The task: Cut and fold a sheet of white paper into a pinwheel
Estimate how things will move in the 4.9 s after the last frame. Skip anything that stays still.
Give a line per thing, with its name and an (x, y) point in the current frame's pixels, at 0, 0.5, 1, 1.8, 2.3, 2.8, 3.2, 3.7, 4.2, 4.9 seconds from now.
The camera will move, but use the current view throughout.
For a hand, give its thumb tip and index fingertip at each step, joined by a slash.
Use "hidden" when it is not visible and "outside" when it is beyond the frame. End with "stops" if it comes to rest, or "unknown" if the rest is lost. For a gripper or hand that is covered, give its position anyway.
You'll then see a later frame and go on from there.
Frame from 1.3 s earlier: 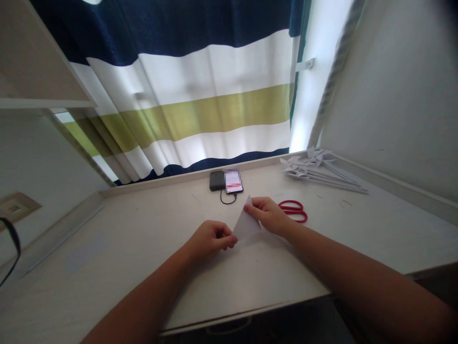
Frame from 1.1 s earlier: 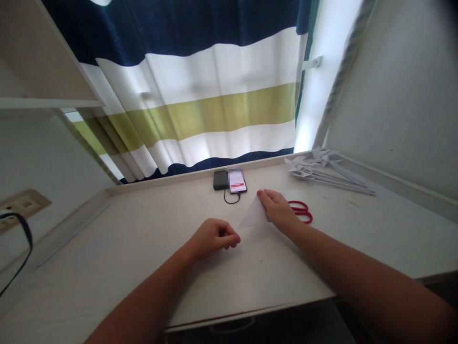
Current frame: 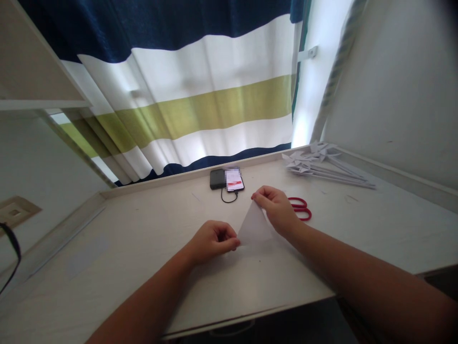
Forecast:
folded white paper: (253, 226) (235, 206) (232, 217) (233, 226) (233, 229) (233, 231) (235, 230) (235, 230) (236, 231) (232, 232)
left hand: (241, 246)/(235, 248) (230, 226)/(226, 231) (228, 219)/(227, 223) (224, 212)/(236, 217) (232, 221)/(236, 220) (233, 223)/(236, 219) (233, 223)/(234, 219) (237, 227)/(239, 220) (238, 231)/(241, 236) (231, 222)/(232, 225)
right hand: (255, 193)/(258, 200) (245, 204)/(248, 209) (241, 215)/(242, 215) (249, 218)/(238, 218) (250, 222)/(239, 224) (251, 224)/(240, 229) (248, 228)/(237, 217) (240, 226)/(244, 232) stops

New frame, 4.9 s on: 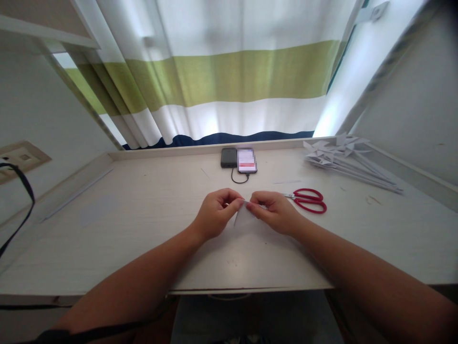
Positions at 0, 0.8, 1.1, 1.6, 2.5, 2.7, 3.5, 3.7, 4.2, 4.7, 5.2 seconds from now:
folded white paper: (242, 211) (241, 207) (240, 202) (241, 203) (246, 199) (245, 201) (244, 215) (244, 218) (244, 219) (202, 176) (244, 212)
left hand: (243, 201)/(243, 205) (237, 195)/(235, 200) (234, 192)/(233, 198) (236, 193)/(234, 199) (241, 206)/(235, 211) (240, 208)/(236, 211) (246, 208)/(248, 210) (246, 209)/(248, 213) (247, 211)/(248, 215) (203, 171)/(203, 173) (248, 204)/(249, 206)
right hand: (248, 206)/(257, 215) (250, 210)/(256, 212) (250, 209)/(256, 212) (251, 208)/(255, 210) (255, 196)/(264, 211) (255, 200)/(262, 213) (249, 216)/(254, 228) (248, 217)/(253, 230) (251, 219)/(262, 228) unknown

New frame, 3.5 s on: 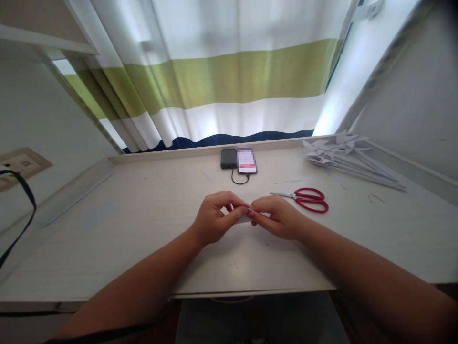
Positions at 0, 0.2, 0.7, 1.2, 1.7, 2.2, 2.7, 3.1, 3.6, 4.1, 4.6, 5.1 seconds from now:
folded white paper: (245, 216) (245, 219) (244, 220) (202, 177) (245, 213) (247, 214) (231, 191) (247, 208) (241, 197) (251, 201) (238, 200) (237, 200)
left hand: (247, 209)/(249, 211) (247, 210)/(249, 214) (248, 212)/(248, 216) (202, 173)/(203, 175) (248, 205)/(249, 207) (249, 207)/(248, 207) (224, 186)/(222, 187) (246, 203)/(242, 204) (235, 192)/(231, 195) (252, 212)/(242, 207) (250, 211)/(246, 208) (252, 210)/(242, 211)

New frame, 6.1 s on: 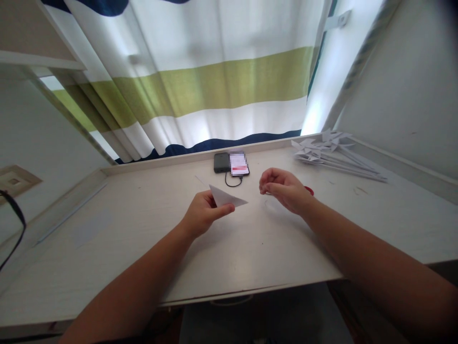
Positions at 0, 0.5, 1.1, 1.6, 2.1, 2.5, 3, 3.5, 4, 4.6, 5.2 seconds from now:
folded white paper: (225, 198) (241, 196) (238, 197) (247, 200) (241, 199) (237, 196) (229, 191) (236, 197) (234, 196) (236, 203) (233, 208)
left hand: (235, 208)/(231, 202) (236, 205)/(236, 211) (239, 212)/(232, 216) (243, 214)/(237, 217) (238, 215)/(232, 217) (236, 211)/(227, 214) (229, 204)/(220, 209) (233, 210)/(224, 213) (230, 209)/(222, 213) (237, 213)/(234, 212) (235, 206)/(233, 206)
right hand: (262, 190)/(263, 185) (247, 204)/(252, 207) (247, 208)/(251, 208) (242, 219)/(239, 212) (246, 212)/(245, 209) (252, 203)/(257, 201) (258, 195)/(261, 193) (248, 207)/(254, 206) (253, 199)/(255, 195) (247, 205)/(243, 200) (245, 210)/(246, 209)

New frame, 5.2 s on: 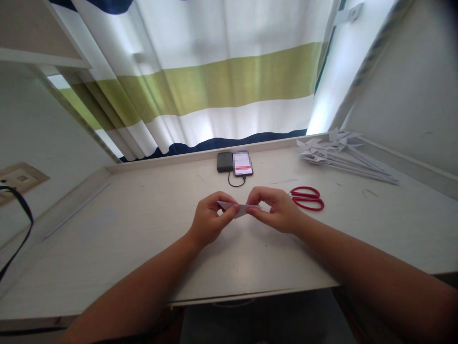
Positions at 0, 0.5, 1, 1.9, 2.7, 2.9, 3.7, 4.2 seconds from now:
folded white paper: (237, 209) (235, 212) (240, 215) (225, 192) (220, 194) stops
red-handled scissors: (299, 197) (299, 197) (299, 197) (297, 196) (257, 205) stops
left hand: (238, 207)/(236, 207) (245, 213)/(241, 213) (244, 216)/(241, 215) (233, 198)/(231, 195) (228, 196)/(227, 197) stops
right hand: (249, 211)/(250, 210) (250, 211)/(249, 215) (256, 203)/(256, 208) (306, 202)/(305, 201) (252, 222)/(262, 213) (249, 220)/(262, 213) (248, 219)/(263, 209) (248, 218)/(263, 209)

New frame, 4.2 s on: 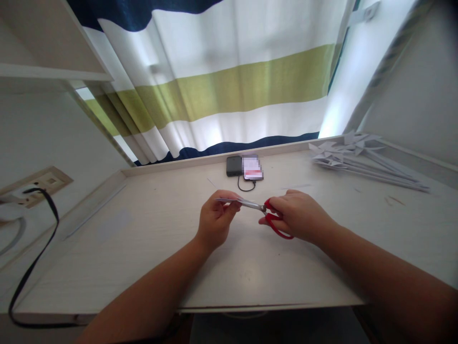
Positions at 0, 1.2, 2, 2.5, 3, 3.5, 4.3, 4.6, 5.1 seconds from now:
folded white paper: (230, 201) (232, 201) (233, 201) (235, 203) (236, 204) (237, 204) (239, 208) (240, 210) (243, 210)
red-handled scissors: (269, 211) (268, 212) (273, 214) (273, 215) (271, 215) (271, 216) (276, 218) stops
left hand: (240, 203)/(238, 202) (242, 204)/(240, 203) (242, 204)/(240, 202) (245, 207)/(244, 203) (245, 207)/(245, 204) (246, 209)/(244, 206) (248, 211)/(245, 209) (250, 212)/(246, 211) (254, 215)/(251, 212)
right hand: (260, 223)/(276, 215) (260, 222)/(276, 216) (262, 226)/(279, 218) (263, 225)/(279, 219) (261, 225)/(277, 220) (261, 224)/(278, 218) (266, 231)/(281, 220) (267, 231)/(281, 220) (263, 230)/(279, 223)

